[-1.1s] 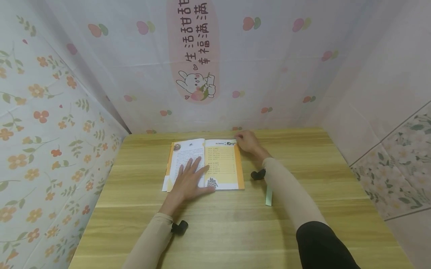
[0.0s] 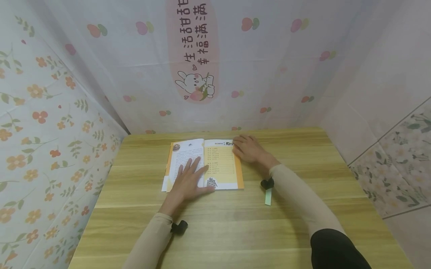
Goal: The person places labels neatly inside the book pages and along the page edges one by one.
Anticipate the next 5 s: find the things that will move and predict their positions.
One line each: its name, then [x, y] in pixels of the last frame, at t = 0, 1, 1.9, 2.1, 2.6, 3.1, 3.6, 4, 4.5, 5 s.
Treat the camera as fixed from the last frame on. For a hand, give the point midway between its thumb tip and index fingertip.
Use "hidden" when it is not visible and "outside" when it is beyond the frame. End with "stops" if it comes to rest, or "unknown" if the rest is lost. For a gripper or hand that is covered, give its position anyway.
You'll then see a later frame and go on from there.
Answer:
pale green sticky label: [229, 138] [228, 139] [230, 140] [230, 141] [235, 141] [240, 141] stops
right hand: [235, 145] [234, 146] [237, 146] [238, 146] [241, 146] [244, 153] [242, 169] [239, 181] [237, 184] [237, 184]

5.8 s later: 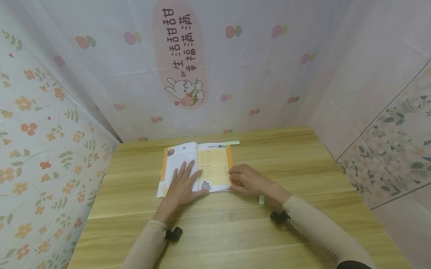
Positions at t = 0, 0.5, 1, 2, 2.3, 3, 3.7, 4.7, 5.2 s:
pale green sticky label: [231, 143] [231, 143] [231, 143] [211, 134] [205, 131] [187, 139] [170, 142] [167, 146] [163, 150]
left hand: [207, 182] [207, 182] [206, 180] [198, 172] [196, 171] [198, 174] [199, 178] [201, 182] [203, 182]
right hand: [234, 187] [235, 185] [234, 181] [217, 175] [211, 177] [204, 183] [201, 188] [200, 192] [204, 190]

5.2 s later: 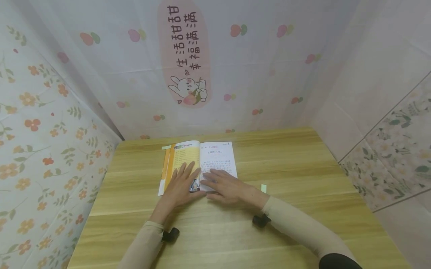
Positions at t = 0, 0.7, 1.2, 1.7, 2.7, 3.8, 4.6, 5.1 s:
right hand: [206, 190] [231, 186] [251, 188] [262, 194] stops

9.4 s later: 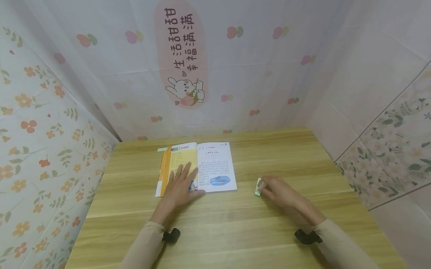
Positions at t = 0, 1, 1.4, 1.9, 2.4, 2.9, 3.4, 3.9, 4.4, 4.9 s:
pale green sticky label: [261, 185] [262, 184] [260, 185] [255, 181] [252, 177] [250, 176] [247, 176] [246, 174] [244, 171] [240, 167]
right hand: [261, 190] [264, 188] [263, 188] [257, 183] [253, 178] [249, 177] [247, 177] [245, 176] [243, 173] [240, 170]

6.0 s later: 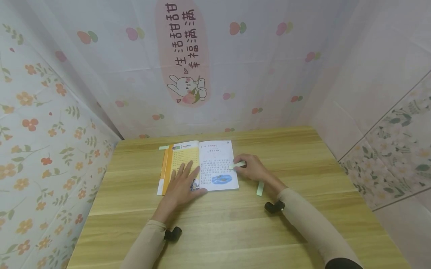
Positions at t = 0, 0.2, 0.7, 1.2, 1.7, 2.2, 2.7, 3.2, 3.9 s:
right hand: [237, 167] [236, 167] [236, 168] [236, 167] [236, 168] [236, 168] [237, 169] [237, 172] [235, 177]

